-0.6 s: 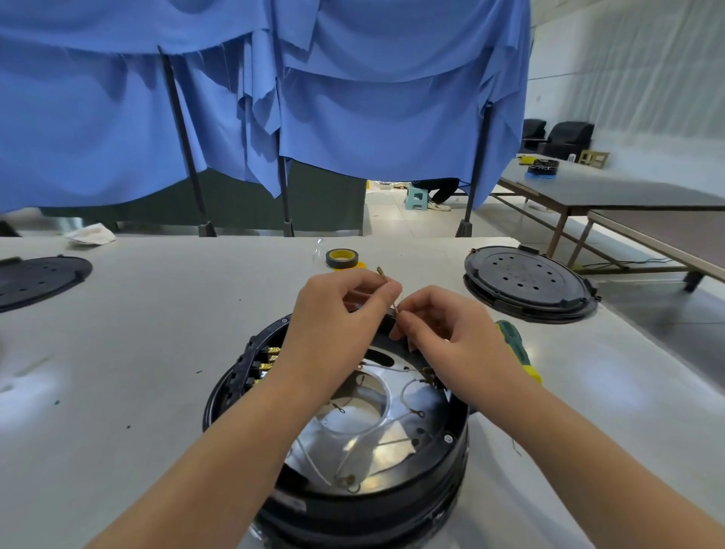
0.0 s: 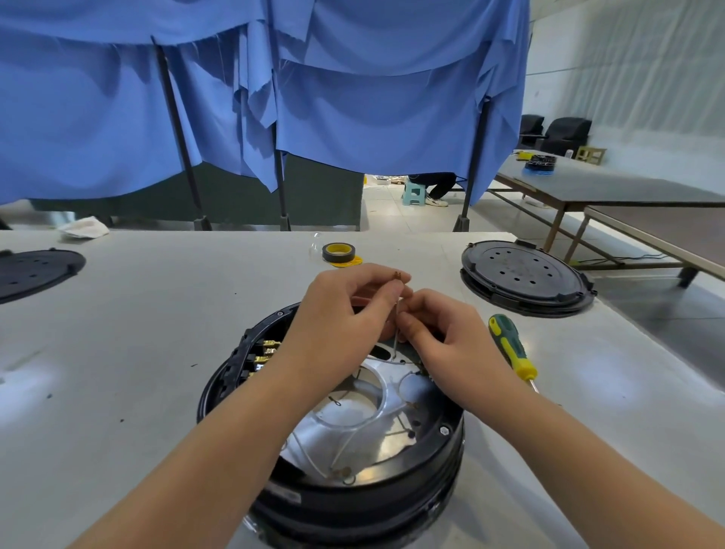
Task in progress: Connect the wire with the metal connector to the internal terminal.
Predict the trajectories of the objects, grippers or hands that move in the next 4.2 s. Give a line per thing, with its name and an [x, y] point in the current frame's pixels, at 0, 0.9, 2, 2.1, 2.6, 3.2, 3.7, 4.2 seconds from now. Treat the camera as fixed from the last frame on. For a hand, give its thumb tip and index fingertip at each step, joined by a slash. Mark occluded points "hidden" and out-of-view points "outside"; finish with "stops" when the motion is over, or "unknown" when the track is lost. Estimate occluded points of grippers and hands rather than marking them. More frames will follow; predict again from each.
white wire with brass connector: [397, 323] hidden [388, 364] [389, 364] [388, 363] stops
left hand: [396, 284]/[413, 278] [409, 345]/[427, 346] [407, 353]/[422, 360] [403, 352]/[422, 360] [409, 353]/[427, 362] [407, 355]/[411, 363] [405, 358]/[413, 362] [409, 355]/[417, 360]
right hand: [398, 316]/[388, 322] [436, 300]/[415, 299] [433, 300]/[411, 302] [433, 300]/[411, 302] [434, 299]/[412, 303] [433, 300]/[412, 305] [431, 301]/[409, 307] [429, 302]/[408, 310]

